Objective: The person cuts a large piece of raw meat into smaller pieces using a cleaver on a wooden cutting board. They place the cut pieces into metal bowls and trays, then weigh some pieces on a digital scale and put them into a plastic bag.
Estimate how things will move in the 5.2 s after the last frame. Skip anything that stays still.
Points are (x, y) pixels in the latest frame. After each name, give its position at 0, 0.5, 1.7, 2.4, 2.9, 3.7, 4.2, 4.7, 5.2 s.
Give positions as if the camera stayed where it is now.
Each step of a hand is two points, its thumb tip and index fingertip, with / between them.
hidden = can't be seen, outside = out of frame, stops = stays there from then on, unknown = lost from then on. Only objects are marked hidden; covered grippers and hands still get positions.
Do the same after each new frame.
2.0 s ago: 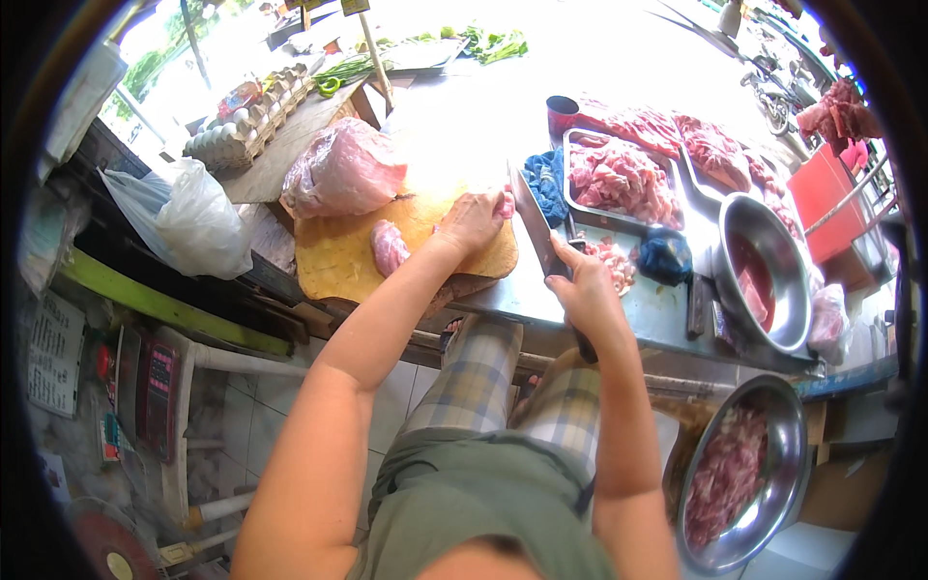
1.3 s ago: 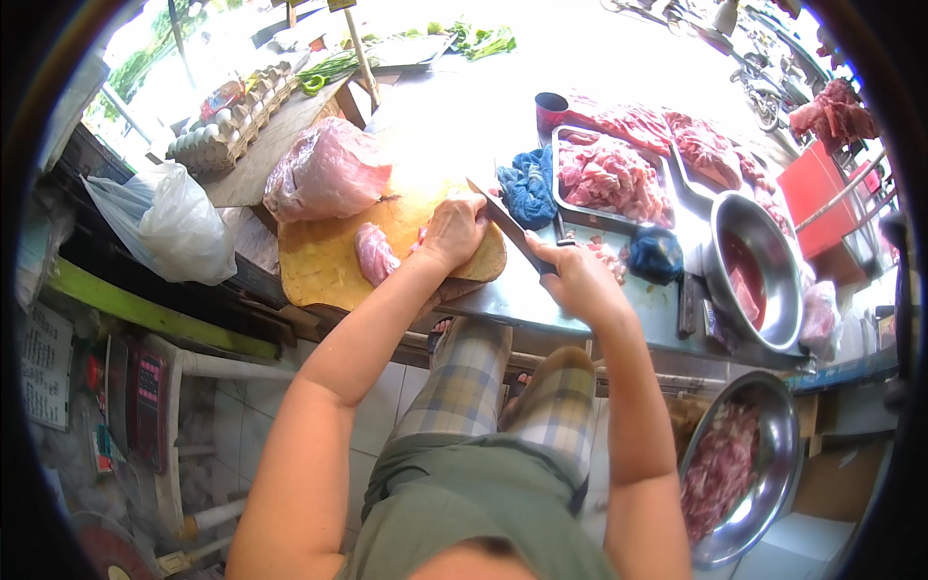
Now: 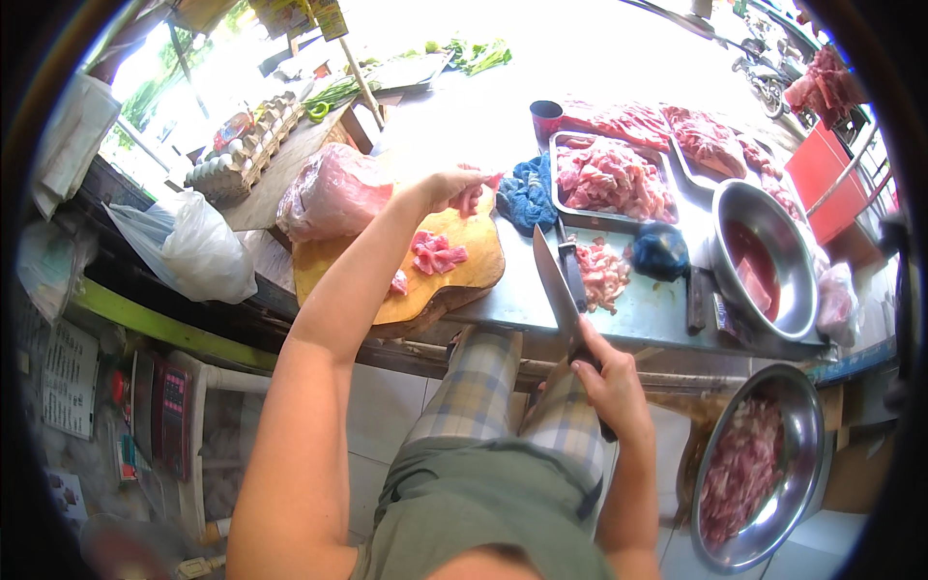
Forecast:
large black-handled knife: (566, 304) (494, 236) (453, 209) (461, 226) (472, 263) (665, 213) (635, 271) (477, 273) (483, 273)
handful of small pork slices: (470, 193) (464, 203) (446, 243) (456, 237) (447, 234) (612, 169) hidden hidden hidden
small oblong piece of pork: (396, 281) (396, 281) (396, 281) (396, 281) (396, 281) (396, 281) (396, 281) (400, 277) (452, 228)
left hand: (483, 186)/(490, 186) (467, 207)/(466, 200) (452, 223)/(445, 219) (453, 231)/(442, 227) (444, 251)/(441, 220) (633, 185)/(631, 158) (407, 214)/(388, 218) (403, 243)/(404, 230) (431, 198)/(435, 192)
right hand: (581, 363)/(584, 316) (511, 279)/(510, 242) (467, 234)/(459, 222) (495, 258)/(478, 228) (480, 290)/(480, 245) (659, 237)/(673, 208) (633, 302)/(643, 269) (490, 331)/(496, 291) (493, 317)/(492, 276)

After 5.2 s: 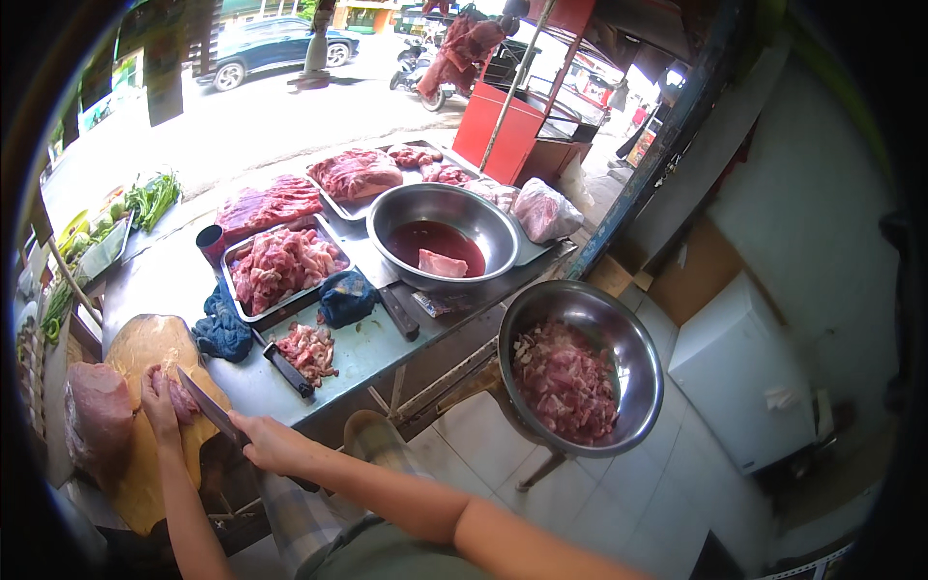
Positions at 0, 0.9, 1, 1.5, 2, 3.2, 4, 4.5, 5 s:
large black-handled knife: (220, 416) (226, 417) (224, 415) (244, 400) (232, 393) (245, 412) (233, 401) (241, 412) (246, 417)
small oblong piece of pork: (175, 394) (185, 398) (181, 397) (178, 398) (189, 392) (190, 392) (196, 389) (200, 387) (203, 384)
left hand: (160, 374)/(160, 366) (177, 374)/(173, 369) (174, 372)/(169, 365) (166, 378)/(154, 372) (185, 384)/(176, 370) (206, 373)/(171, 370) unknown
right hand: (250, 445)/(229, 413) (251, 440)/(234, 405) (253, 437)/(235, 404) (260, 431)/(248, 393) (250, 424)/(245, 385) (264, 436)/(249, 401) (251, 422)/(236, 389) (262, 428)/(246, 400) (265, 434)/(247, 402)

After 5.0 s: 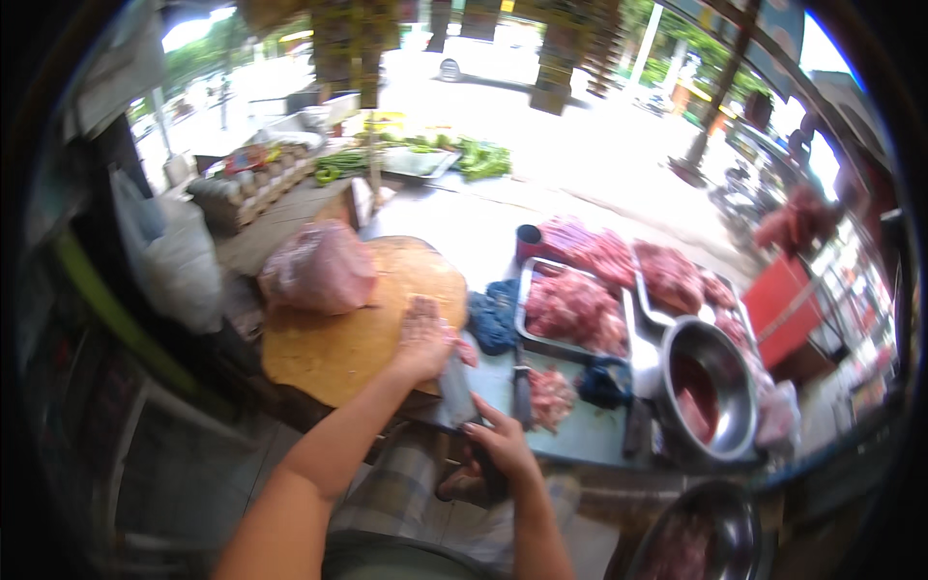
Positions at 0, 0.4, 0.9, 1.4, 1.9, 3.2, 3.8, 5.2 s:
large black-handled knife: (460, 399) (453, 374) (452, 383) (450, 404) (427, 372) (417, 347) (511, 412) (465, 415)
small oblong piece of pork: (447, 344) (452, 344) (449, 340) (450, 341) (422, 346) (416, 348) (450, 308) (435, 336)
left hand: (453, 335)/(429, 300) (457, 333)/(430, 296) (458, 333)/(430, 295) (461, 342)/(429, 295) (396, 336)/(396, 318) (397, 335)/(405, 322) (454, 280)/(458, 282) (431, 364)/(429, 362)
right hand: (464, 426)/(470, 388) (455, 392)/(462, 360) (455, 398)/(460, 368) (455, 427)/(460, 390) (446, 429)/(444, 389) (434, 381)/(428, 358) (499, 454)/(523, 414) (454, 450)/(479, 413)

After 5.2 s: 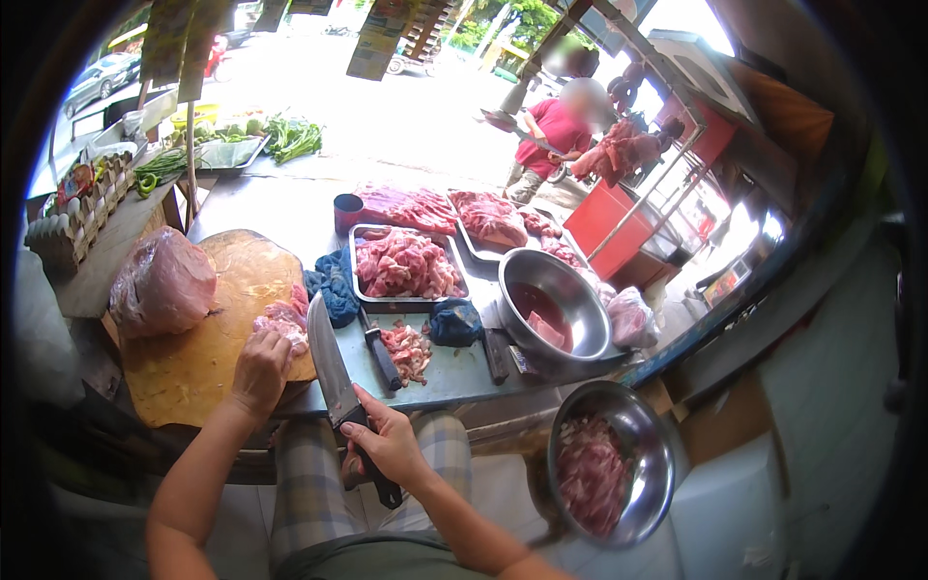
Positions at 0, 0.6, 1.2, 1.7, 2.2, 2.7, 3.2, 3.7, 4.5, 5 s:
large black-handled knife: (339, 391) (350, 391) (350, 391) (347, 391) (360, 388) (339, 396) stops
left hand: (288, 353)/(286, 352) (286, 351)/(282, 346) (281, 352)/(282, 344) (268, 352)/(276, 345) (273, 352)/(277, 348) (275, 352)/(278, 353) (281, 355)/(287, 354) stops
right hand: (344, 429)/(350, 385) (354, 427)/(359, 385) (354, 430)/(360, 389) (351, 428)/(356, 385) (363, 428)/(369, 386) (346, 437)/(349, 396) stops

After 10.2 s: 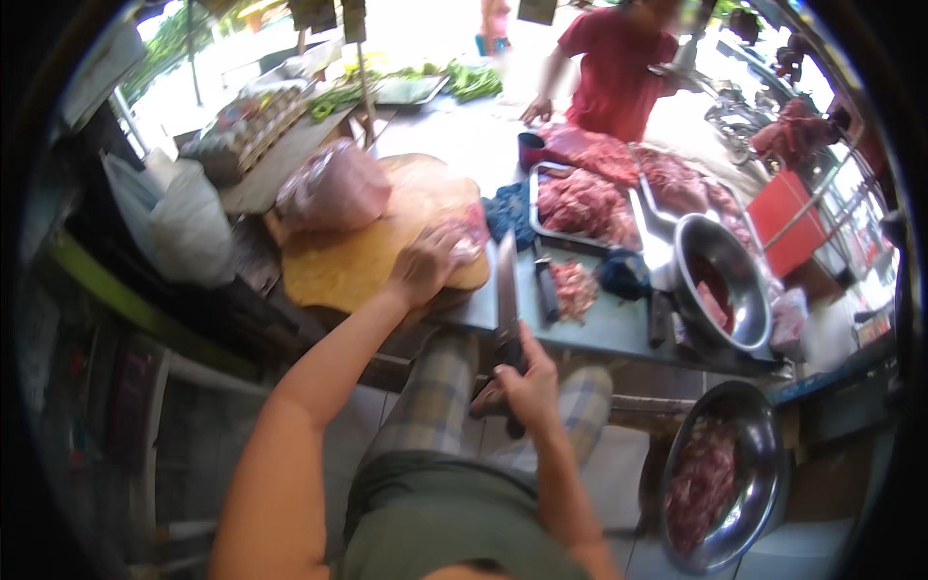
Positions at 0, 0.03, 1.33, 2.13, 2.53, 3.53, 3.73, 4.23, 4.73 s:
large black-handled knife: (508, 319) (509, 318) (507, 228) (516, 266) stops
small oblong piece of pork: (464, 235) (464, 236) (456, 241) (488, 203) stops
rectangular block of pork: (712, 304) (712, 304) (712, 304) (712, 304) (712, 304) (707, 310) (718, 307) (736, 311) (728, 286)
left hand: (459, 259)/(458, 241) (461, 259)/(461, 239) (446, 271)/(453, 254) (466, 204)/(464, 212) (664, 292)/(671, 283) (701, 295)/(692, 301) (709, 292)/(700, 295) (731, 313)/(717, 298) (725, 276)/(723, 276)
right hand: (504, 368)/(524, 320) (506, 370)/(525, 322) (520, 307)/(521, 285) (654, 464)/(660, 460) (746, 406)/(744, 402) (714, 457)/(715, 451) (725, 434)/(724, 428) (749, 354)/(748, 343) (742, 324)/(737, 321)

